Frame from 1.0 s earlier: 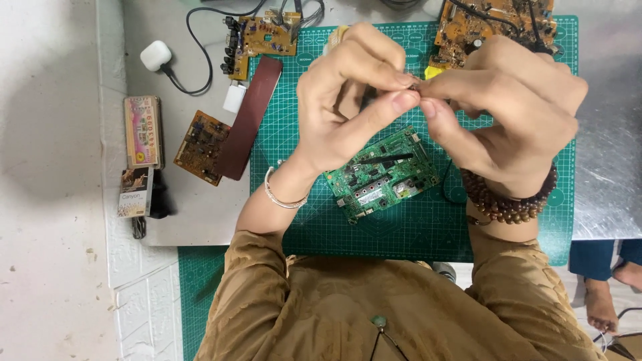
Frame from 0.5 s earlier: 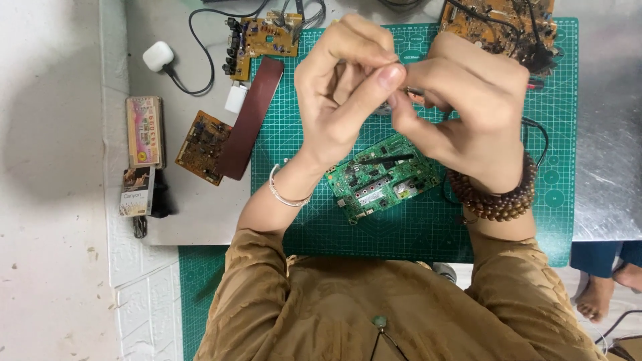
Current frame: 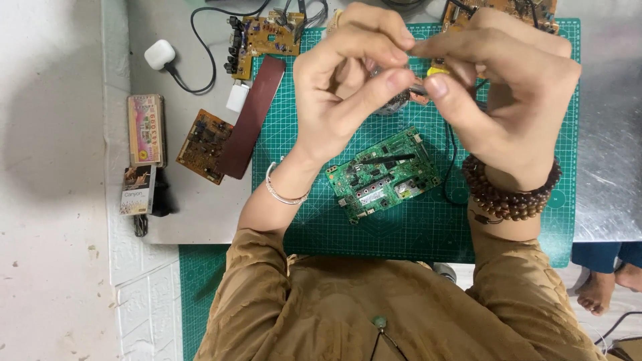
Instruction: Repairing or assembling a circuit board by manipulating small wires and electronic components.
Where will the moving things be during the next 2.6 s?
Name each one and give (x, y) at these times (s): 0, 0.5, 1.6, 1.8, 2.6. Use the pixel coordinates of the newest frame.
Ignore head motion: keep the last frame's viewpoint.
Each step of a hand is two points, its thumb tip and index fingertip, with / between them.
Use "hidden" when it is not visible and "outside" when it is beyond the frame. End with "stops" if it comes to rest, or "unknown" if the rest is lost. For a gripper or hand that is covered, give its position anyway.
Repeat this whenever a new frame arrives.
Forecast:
tiny electronic component with wire leads: (409, 52) (425, 95) (418, 96) stops
left hand: (405, 75)/(400, 61) (421, 101)/(422, 87) (410, 97)/(411, 85) stops
right hand: (422, 73)/(416, 52) (430, 94)/(430, 89) (423, 98)/(427, 90) (420, 100)/(425, 93) (426, 86)/(433, 76)

